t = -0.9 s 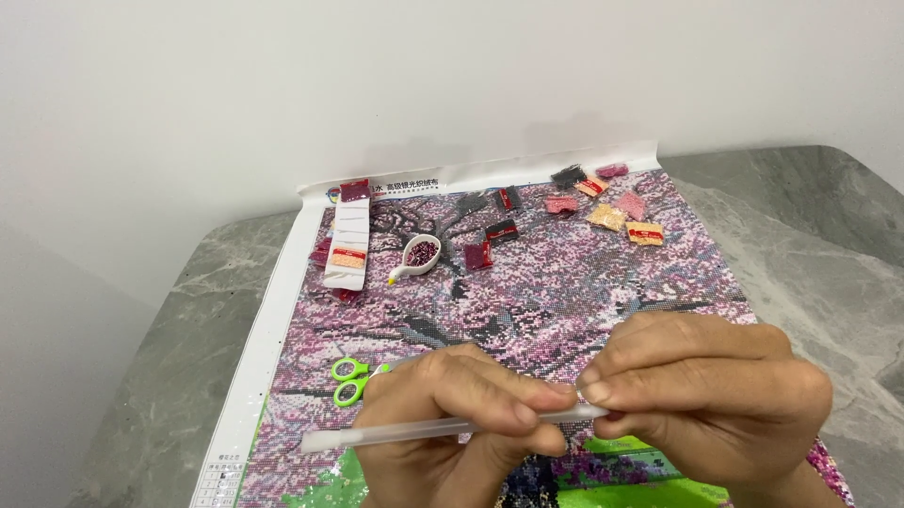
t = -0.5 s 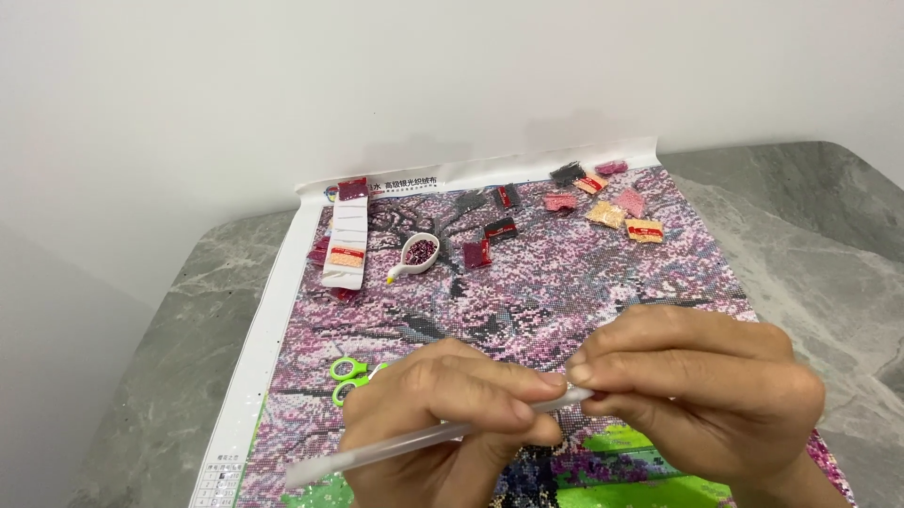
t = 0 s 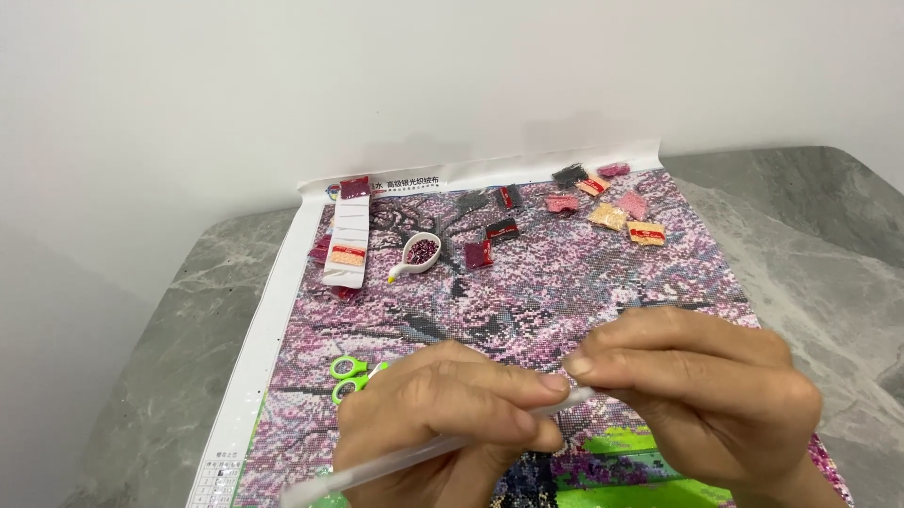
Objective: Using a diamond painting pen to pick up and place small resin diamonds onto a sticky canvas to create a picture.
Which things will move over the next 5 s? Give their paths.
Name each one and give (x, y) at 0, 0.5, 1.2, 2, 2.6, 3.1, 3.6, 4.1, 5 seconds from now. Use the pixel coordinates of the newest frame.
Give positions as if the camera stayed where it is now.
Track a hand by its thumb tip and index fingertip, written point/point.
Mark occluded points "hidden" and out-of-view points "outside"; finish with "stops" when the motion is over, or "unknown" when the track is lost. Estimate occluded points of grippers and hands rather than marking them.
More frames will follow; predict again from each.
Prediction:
translucent white diamond painting pen: (438, 446) (453, 457) (471, 466) (473, 477) (472, 479) (478, 488) (476, 486) (451, 475) (457, 408)
left hand: (544, 413)/(532, 437) (532, 436)/(510, 454) (533, 447)/(524, 465) (551, 451)/(542, 475) (564, 449)/(551, 482) (554, 488)/(554, 479) (564, 499)/(562, 474) (562, 456)/(542, 466) (574, 429)/(528, 421)
right hand: (595, 387)/(586, 362) (615, 392)/(607, 357) (637, 409)/(613, 384) (639, 438)/(603, 405) (645, 455)/(607, 404) (641, 450)/(598, 409) (632, 456)/(596, 414) (619, 474)/(601, 387) (623, 431)/(611, 412)

